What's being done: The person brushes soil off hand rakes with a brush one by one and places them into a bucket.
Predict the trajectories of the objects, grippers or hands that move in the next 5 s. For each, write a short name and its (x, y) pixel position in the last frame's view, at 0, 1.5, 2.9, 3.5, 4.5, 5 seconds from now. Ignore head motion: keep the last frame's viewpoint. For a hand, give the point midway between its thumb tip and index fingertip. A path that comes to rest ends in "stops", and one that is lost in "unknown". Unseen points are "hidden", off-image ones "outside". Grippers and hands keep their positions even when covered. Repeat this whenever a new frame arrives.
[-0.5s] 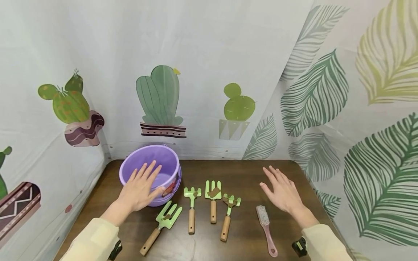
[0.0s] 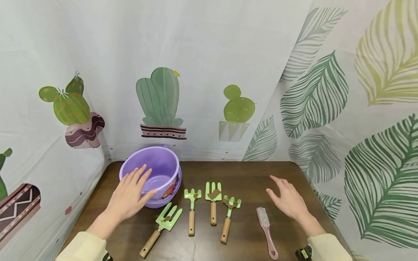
left hand: (154, 182) (151, 210) (160, 226) (161, 229) stops
right hand: (271, 184) (279, 214) (271, 235) stops

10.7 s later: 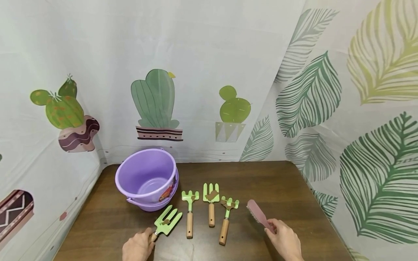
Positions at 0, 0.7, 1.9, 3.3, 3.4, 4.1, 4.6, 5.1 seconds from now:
pink scrubbing brush: (266, 223) (263, 219) (240, 217) (219, 226) (219, 226) (224, 224) (230, 225) (224, 226)
green hand fork with wooden handle: (158, 231) (163, 230) (179, 225) (186, 228) (186, 228) (185, 230) (182, 231) (181, 234)
left hand: (152, 242) (157, 238) (172, 232) (183, 233) (183, 233) (179, 236) (176, 238) (176, 239)
right hand: (268, 228) (266, 224) (242, 221) (222, 228) (222, 228) (226, 227) (233, 227) (227, 228)

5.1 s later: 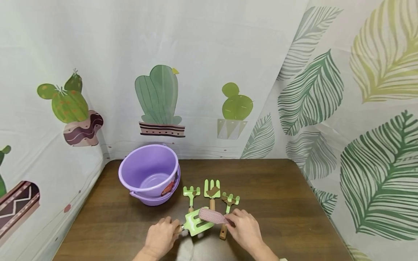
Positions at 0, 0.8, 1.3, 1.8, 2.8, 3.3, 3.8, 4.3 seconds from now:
pink scrubbing brush: (225, 220) (227, 225) (234, 225) (225, 225) (238, 221) stops
right hand: (227, 223) (229, 227) (236, 228) (228, 227) (240, 224) stops

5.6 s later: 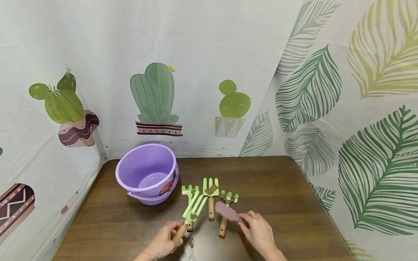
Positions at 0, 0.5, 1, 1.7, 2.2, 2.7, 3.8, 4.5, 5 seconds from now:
pink scrubbing brush: (238, 218) (238, 218) (238, 218) (239, 218) (239, 218) (239, 218) (240, 214) (230, 216) (220, 223)
right hand: (241, 222) (241, 222) (240, 222) (242, 221) (241, 221) (242, 221) (242, 216) (232, 219) (223, 224)

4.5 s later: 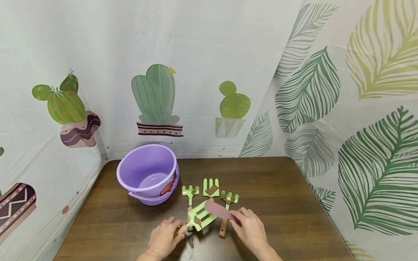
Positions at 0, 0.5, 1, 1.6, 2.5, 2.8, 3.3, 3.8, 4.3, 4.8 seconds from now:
pink scrubbing brush: (230, 216) (220, 223) (221, 224) (227, 222) (221, 223) (222, 224) (224, 222) (221, 222) (225, 225) (224, 223)
right hand: (232, 219) (223, 224) (223, 226) (229, 223) (223, 225) (225, 226) (227, 224) (224, 224) (228, 227) (228, 224)

